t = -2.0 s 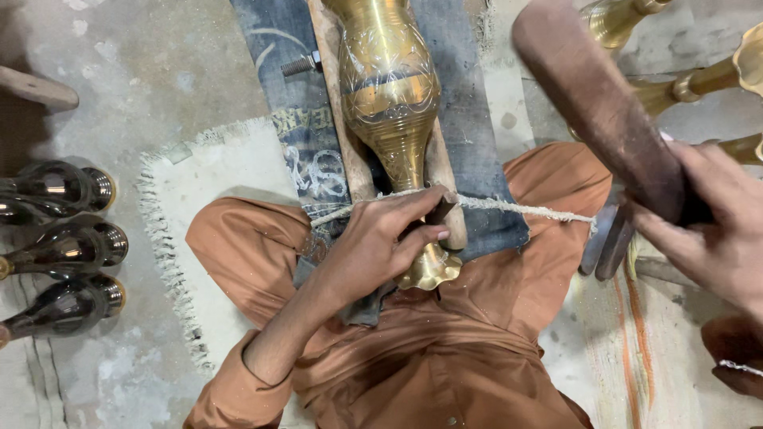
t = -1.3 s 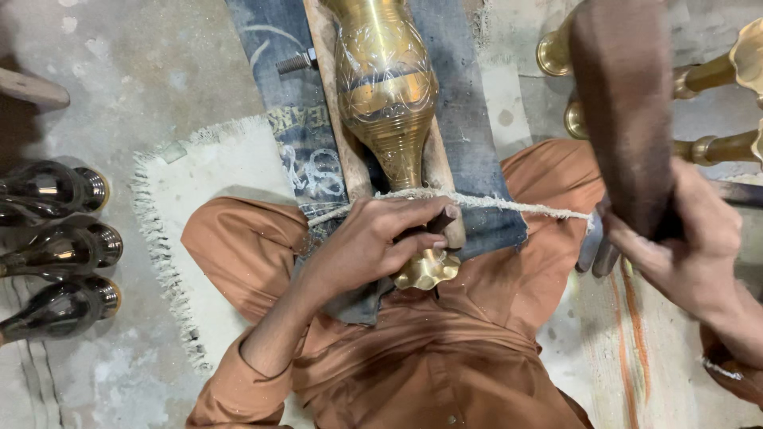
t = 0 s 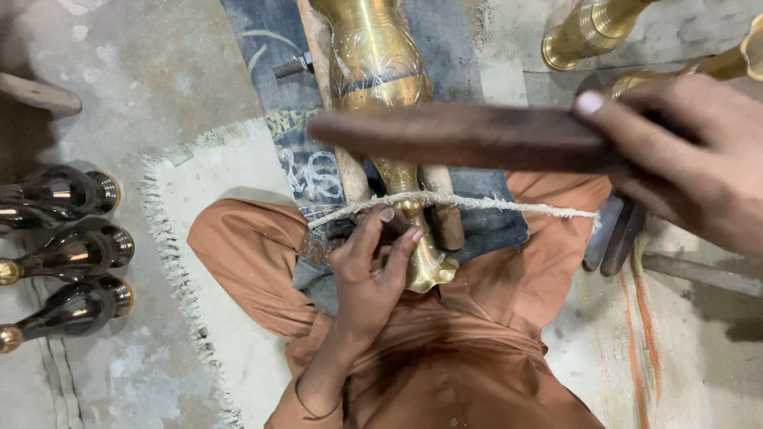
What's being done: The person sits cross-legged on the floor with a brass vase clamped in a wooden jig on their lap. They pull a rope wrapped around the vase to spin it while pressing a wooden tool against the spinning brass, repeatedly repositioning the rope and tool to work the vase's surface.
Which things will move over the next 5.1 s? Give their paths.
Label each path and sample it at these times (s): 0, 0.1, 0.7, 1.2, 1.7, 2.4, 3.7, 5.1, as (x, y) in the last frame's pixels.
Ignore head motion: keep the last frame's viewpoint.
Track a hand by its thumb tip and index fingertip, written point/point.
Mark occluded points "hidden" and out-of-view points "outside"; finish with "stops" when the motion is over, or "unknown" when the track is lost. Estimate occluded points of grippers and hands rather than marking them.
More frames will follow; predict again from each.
dark wooden striking stick: (489, 138) (490, 180) (442, 109) (438, 126) (444, 162) (544, 208) (513, 255) (483, 338)
small metal chisel: (389, 226) (385, 234) (386, 230) (385, 227) (386, 235) (303, 270) (322, 271) (341, 198)
engraved brass vase: (384, 107) (384, 107) (384, 107) (384, 107) (384, 107) (384, 107) (384, 107) (400, 212)
frayed white rope: (455, 200) (455, 200) (455, 200) (455, 200) (455, 200) (455, 200) (455, 200) (477, 211)
left hand: (415, 230)/(397, 208) (415, 231)/(398, 215) (412, 233)/(388, 217) (412, 234)/(396, 224) (414, 240)/(394, 226) (325, 267)/(306, 257) (339, 271)/(325, 246) (345, 202)/(346, 185)
right hand: (610, 166)/(576, 104) (617, 173)/(555, 129) (615, 159)/(567, 75) (584, 159)/(537, 74) (585, 175)/(526, 111) (552, 259)/(551, 234) (492, 301)/(510, 277) (458, 337)/(476, 298)

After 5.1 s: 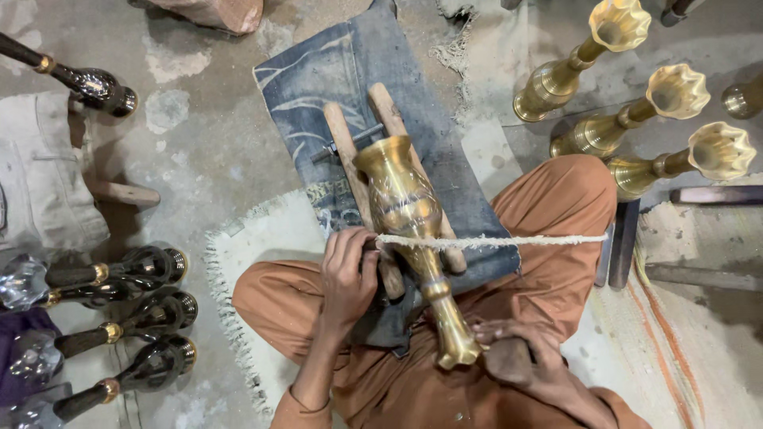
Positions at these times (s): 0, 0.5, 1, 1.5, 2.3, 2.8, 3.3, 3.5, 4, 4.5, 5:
dark wooden striking stick: (509, 359) (521, 424) (522, 388) (558, 249) (570, 222) (517, 228) (519, 221) (514, 214) (562, 160) (468, 167) (460, 183)
small metal chisel: (367, 245) (363, 251) (340, 226) (435, 169) (458, 189) (453, 186) (452, 189) (451, 187) (434, 180) (394, 195) (381, 221)
engraved brass vase: (417, 250) (432, 299) (434, 302) (433, 292) stops
left hand: (370, 249)/(370, 235) (378, 247)/(376, 236) (349, 227)/(349, 209) (448, 195)/(448, 168) (442, 194)/(466, 186) (439, 186)/(452, 186) (434, 195)/(451, 189) (440, 196)/(454, 186) (426, 194)/(433, 177) (413, 190)/(412, 178) (396, 202)/(389, 192)
right hand: (487, 361)/(496, 321) (534, 418)/(510, 389) (523, 418)/(514, 363) (522, 297)/(536, 261) (533, 257)/(581, 214) (528, 270)/(542, 226) (528, 261)/(550, 216) (530, 260)/(542, 214) (553, 210)/(588, 156) (557, 185)/(520, 146) (549, 192)/(521, 156)

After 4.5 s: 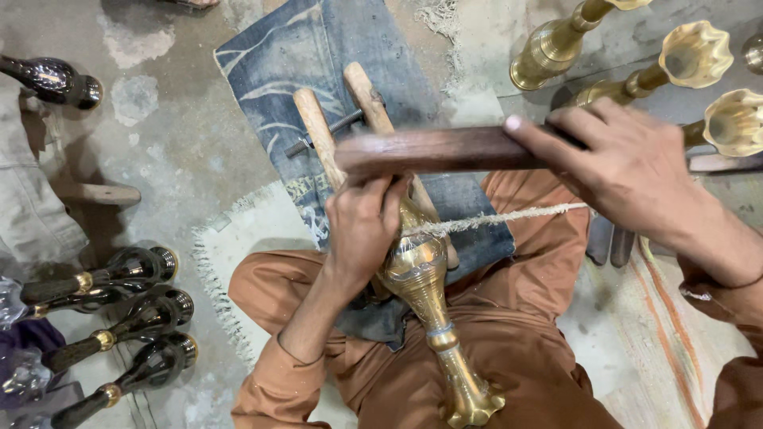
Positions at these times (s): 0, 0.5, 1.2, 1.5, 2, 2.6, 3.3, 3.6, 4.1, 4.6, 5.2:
dark wooden striking stick: (459, 150) (450, 171) (459, 163) (470, 178) (554, 164) (535, 189) (605, 116) (495, 175) (568, 184) (486, 189) (482, 177)
small metal chisel: (381, 185) (370, 212) (391, 195) (405, 183) (431, 162) (432, 145) (407, 165) (428, 164) (439, 181) (438, 182) (428, 173)
left hand: (401, 177)/(400, 165) (384, 191)/(376, 181) (390, 195)/(385, 189) (401, 187)/(397, 178) (424, 181)/(433, 154) (428, 168)/(425, 153) (414, 180)/(413, 153) (415, 182)/(427, 171) (423, 194)/(458, 179) (419, 196)/(447, 180) (415, 187)/(433, 174)
right hand: (556, 165)/(514, 126) (547, 175)/(515, 139) (553, 180)/(552, 133) (548, 193)/(542, 152) (534, 225)/(574, 176) (515, 246)/(534, 211) (552, 196)/(603, 144) (518, 230)/(545, 181) (508, 239)/(549, 202) (489, 243)/(512, 198) (507, 231)/(521, 185)

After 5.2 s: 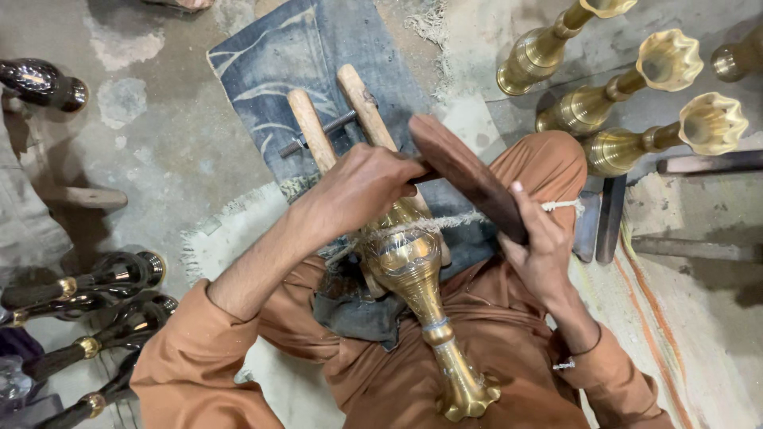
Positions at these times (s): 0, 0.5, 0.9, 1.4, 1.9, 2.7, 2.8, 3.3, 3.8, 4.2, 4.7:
dark wooden striking stick: (472, 179) (552, 174) (471, 164) (485, 104) (433, 153) (609, 143) (521, 171) (556, 122) (579, 125) (559, 135) (535, 124)
small metal chisel: (420, 174) (417, 168) (410, 172) (391, 170) (371, 193) (420, 170) (420, 172) (412, 167) (410, 176) (408, 175) (401, 176)
left hand: (407, 188)/(425, 176) (410, 184)/(425, 155) (413, 184)/(420, 174) (399, 181)/(399, 162) (387, 183)/(376, 165) (415, 181)/(429, 162) (414, 185)/(430, 162) (412, 184)/(417, 156) (411, 187)/(420, 160) (408, 190)/(420, 157) (400, 192)/(407, 162)
right hand: (497, 231)/(510, 186) (517, 222)/(547, 186) (517, 201)/(531, 155) (510, 174)/(534, 97) (539, 144)/(482, 110) (542, 202)/(604, 168) (520, 219)/(555, 176) (532, 202)/(591, 148) (530, 185)/(593, 127) (555, 182)/(625, 137) (525, 179)/(575, 117)

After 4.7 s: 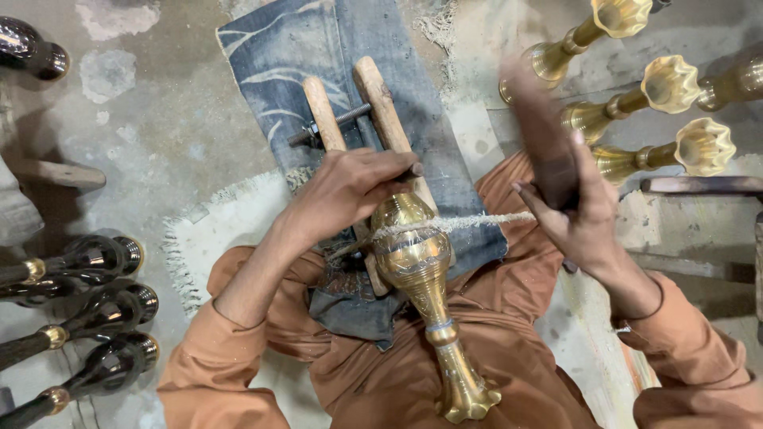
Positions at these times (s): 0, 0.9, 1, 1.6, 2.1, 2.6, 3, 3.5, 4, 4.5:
dark wooden striking stick: (542, 133) (383, 157) (355, 161) (379, 160) (435, 86) (493, 188) (481, 195) (470, 264) (464, 266) (503, 234)
small metal chisel: (405, 175) (350, 211) (348, 210) (352, 214) (378, 176) (409, 182) (410, 183) (339, 168) (368, 158) (399, 158)
left hand: (403, 191)/(413, 162) (372, 188)/(355, 178) (368, 189)/(353, 180) (373, 190)/(362, 186) (392, 183)/(382, 164) (416, 186)/(430, 173) (404, 182)/(411, 178) (353, 180)/(354, 160) (376, 170)/(373, 146) (416, 178)/(413, 137)
right hand: (527, 187)/(584, 129) (502, 119)/(412, 117) (489, 113)/(400, 106) (541, 108)/(438, 102) (519, 154)/(500, 89) (526, 213)/(550, 176) (522, 232)/(531, 192) (464, 333)/(458, 303) (442, 333)/(437, 289) (491, 292)/(493, 259)

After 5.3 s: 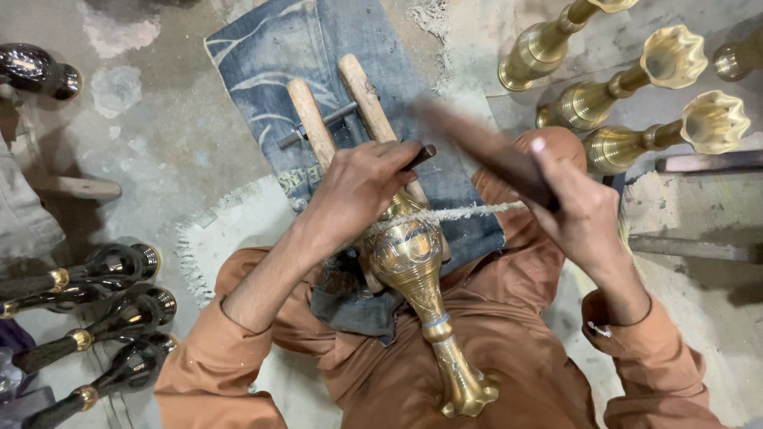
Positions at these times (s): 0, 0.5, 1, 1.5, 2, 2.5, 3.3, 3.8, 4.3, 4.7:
dark wooden striking stick: (491, 153) (544, 177) (527, 180) (481, 174) (500, 163) (594, 123) (483, 93) (440, 139) (511, 143) (515, 168)
small metal chisel: (415, 160) (431, 172) (429, 177) (421, 172) (407, 159) (416, 158) (389, 162) (377, 173) (398, 157) (422, 164)
left hand: (410, 177)/(417, 152) (416, 187)/(442, 173) (418, 190)/(442, 181) (405, 182)/(436, 166) (413, 178)/(418, 144) (408, 176)/(431, 137) (402, 173)/(399, 147) (389, 176)/(381, 156) (402, 173)/(410, 132) (412, 179)/(442, 150)
right hand: (523, 197)/(535, 143) (491, 226)/(523, 203) (484, 223)/(541, 186) (499, 206)/(529, 156) (498, 216)/(533, 162) (539, 183)/(617, 138) (517, 153)/(537, 94) (522, 133)/(481, 99) (531, 193)/(570, 136) (534, 206)/(575, 160)

